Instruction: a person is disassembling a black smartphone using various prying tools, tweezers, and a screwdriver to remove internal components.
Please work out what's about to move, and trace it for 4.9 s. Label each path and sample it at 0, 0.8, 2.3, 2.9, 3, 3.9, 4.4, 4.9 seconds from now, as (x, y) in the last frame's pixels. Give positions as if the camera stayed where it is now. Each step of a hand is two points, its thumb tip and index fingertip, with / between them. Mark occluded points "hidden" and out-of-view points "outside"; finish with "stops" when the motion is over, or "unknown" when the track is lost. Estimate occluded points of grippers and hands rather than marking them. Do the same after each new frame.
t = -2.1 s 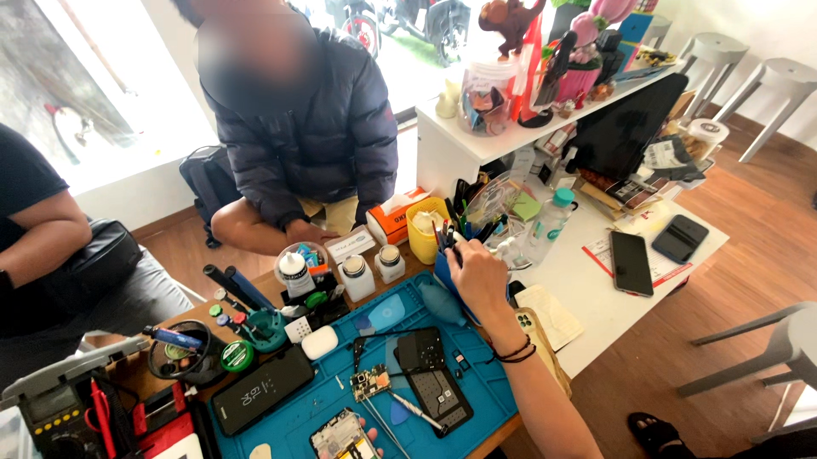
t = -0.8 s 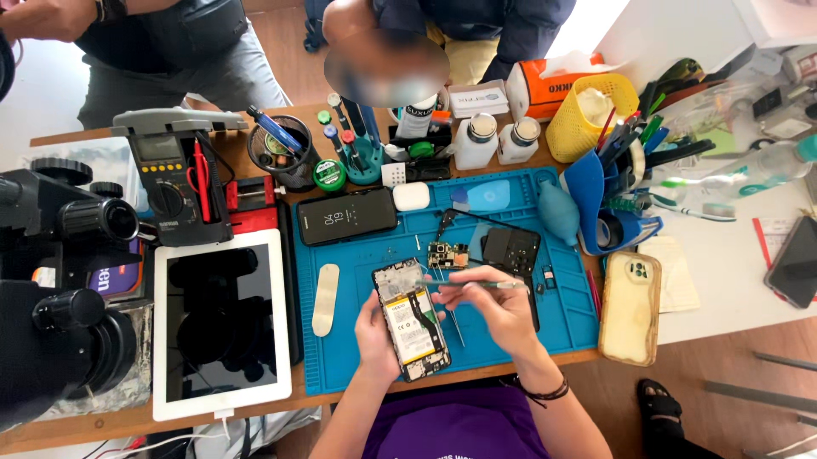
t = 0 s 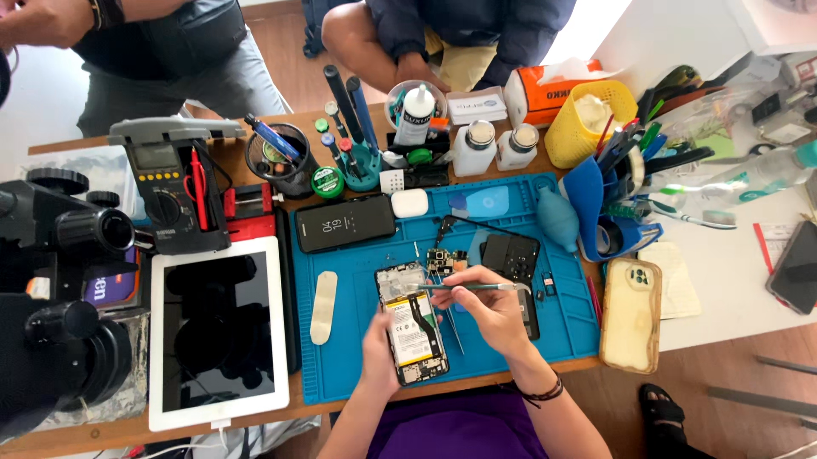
left hand: (395, 312)/(409, 292) (428, 336)/(395, 294) (430, 327)/(405, 280) stops

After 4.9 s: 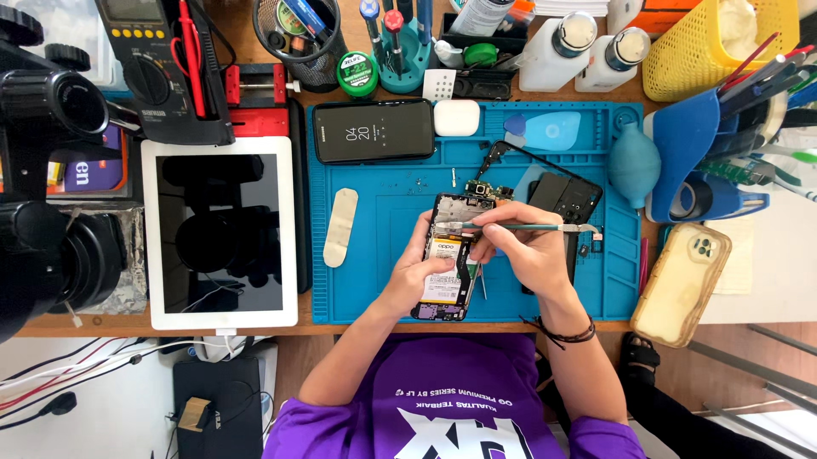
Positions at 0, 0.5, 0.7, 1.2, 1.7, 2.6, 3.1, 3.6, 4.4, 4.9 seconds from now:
green double-ended metal pry tool: (521, 227) (524, 229) (524, 227) (525, 230) (522, 227) (536, 208) (528, 205) (519, 197) (525, 224) (524, 244)
right hand: (485, 227)/(473, 222) (480, 230)/(472, 220) (482, 229)/(474, 220) (481, 233)/(476, 222) (481, 231)/(476, 222) (472, 217)/(470, 207) (463, 216)/(464, 207) (463, 212)/(468, 204) (454, 219)/(459, 212) (453, 226)/(456, 225)

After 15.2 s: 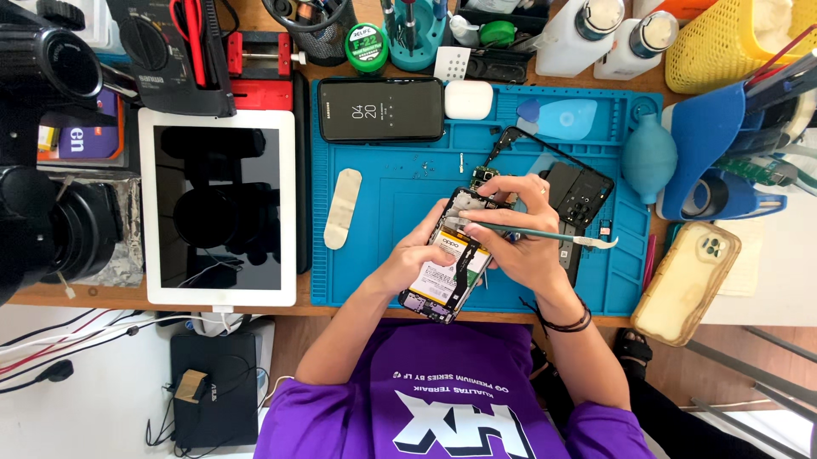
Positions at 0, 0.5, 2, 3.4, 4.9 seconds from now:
opened black smartphone with exposed battery: (452, 256) (451, 256) (452, 256) (451, 256) (444, 241)
left hand: (447, 263)/(452, 199) (448, 263)/(453, 200) (455, 267)/(455, 201) (447, 266)/(453, 203) (469, 258)/(435, 181)

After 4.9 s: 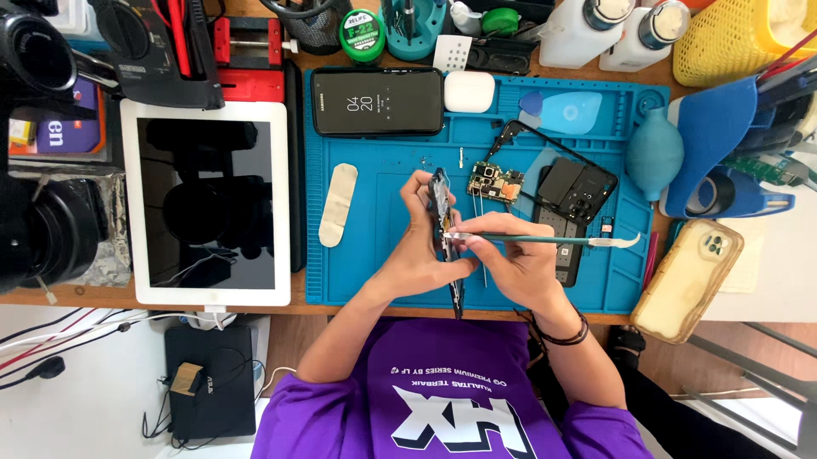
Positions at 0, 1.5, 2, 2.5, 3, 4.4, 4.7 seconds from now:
green double-ended metal pry tool: (543, 240) (532, 223) (528, 218) (525, 208) (546, 205) (510, 260) (510, 259)
left hand: (472, 259)/(437, 180) (481, 252)/(441, 175) (482, 254)/(443, 175) (479, 257)/(445, 174) (479, 259)/(451, 176) (483, 269)/(463, 182) (483, 267)/(464, 185)
right hand: (466, 234)/(459, 227) (473, 225)/(462, 223) (471, 222)/(461, 222) (469, 221)/(458, 221) (483, 216)/(472, 210) (463, 239)/(483, 247) (464, 243)/(484, 249)

